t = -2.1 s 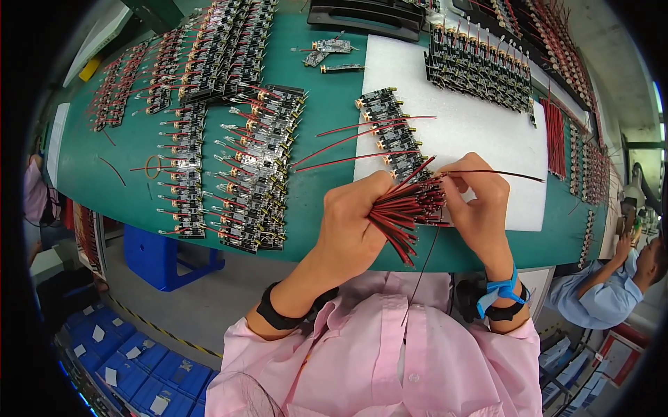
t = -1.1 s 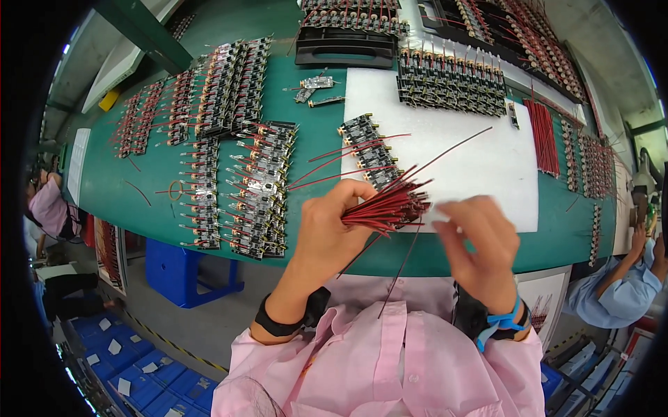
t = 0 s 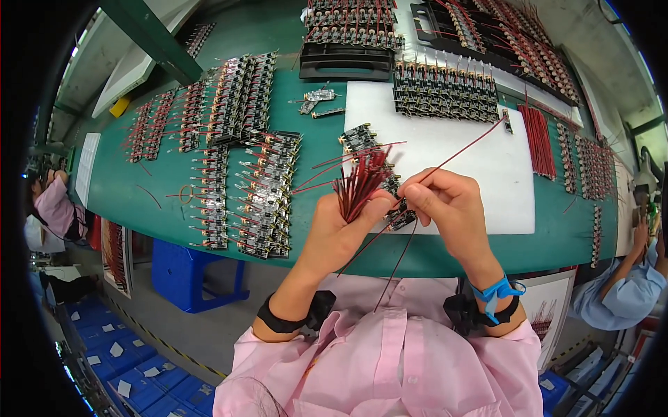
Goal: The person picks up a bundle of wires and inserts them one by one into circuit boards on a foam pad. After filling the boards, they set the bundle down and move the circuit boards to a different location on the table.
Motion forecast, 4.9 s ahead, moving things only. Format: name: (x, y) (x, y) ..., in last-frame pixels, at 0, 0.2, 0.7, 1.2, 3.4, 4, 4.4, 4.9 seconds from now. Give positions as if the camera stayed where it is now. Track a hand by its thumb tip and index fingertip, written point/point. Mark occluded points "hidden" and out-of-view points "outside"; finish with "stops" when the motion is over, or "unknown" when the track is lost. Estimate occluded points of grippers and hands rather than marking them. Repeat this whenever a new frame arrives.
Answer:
bundle of red and black wires: (360, 188) (366, 191) (363, 185) (288, 191) (233, 26) outside (126, 155) (197, 207)
single red wire: (455, 155) (457, 155) (438, 168) hidden hidden hidden hidden hidden
strip of circuit boards: (198, 40) (198, 40) (198, 40) (198, 40) (240, 35) outside (148, 149) (214, 196)
left hand: (385, 206)/(387, 200) (389, 204)/(390, 202) (386, 204)/(390, 209) (336, 199)/(352, 215) (229, 37)/(224, 36) (194, 3)/(180, 10) (133, 174)/(128, 178) (197, 223)/(190, 225)
right hand: (408, 190)/(401, 192) (410, 191)/(403, 194) (400, 209)/(394, 205) (393, 244)/(396, 243) (483, 226)/(484, 232) (480, 219)/(481, 225) (477, 207)/(479, 211) (476, 212)/(477, 218)

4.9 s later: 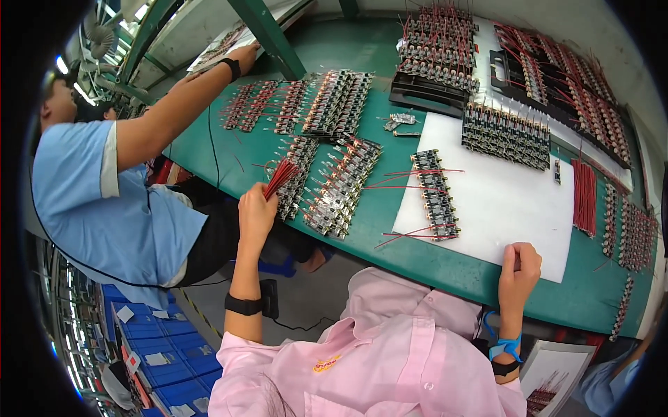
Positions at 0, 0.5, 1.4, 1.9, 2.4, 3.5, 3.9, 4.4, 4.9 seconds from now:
bundle of red and black wires: (279, 179) (312, 212) (338, 212) (306, 200) (397, 237) (440, 230) (445, 256) (380, 282) (401, 281)
single red wire: hidden hidden hidden hidden hidden (502, 208) (514, 222) (516, 206) (498, 189)
strip of circuit boards: (296, 175) (349, 176) (342, 170) (347, 167) stops
left hand: (274, 191)/(267, 192) (306, 210)/(299, 198) (328, 218)/(315, 201) (323, 204)/(342, 226) (424, 248)/(433, 274) (456, 246)/(457, 245) (446, 260)/(451, 251) (428, 269)/(417, 268) (431, 264)/(409, 267)
right hand: (512, 248)/(512, 253) (512, 252)/(513, 258) (511, 254)/(512, 261) (540, 294)/(519, 305) (505, 349)/(507, 337) (468, 240)/(464, 239) (465, 255)/(464, 252) (470, 228)/(473, 229) (463, 217)/(469, 221)

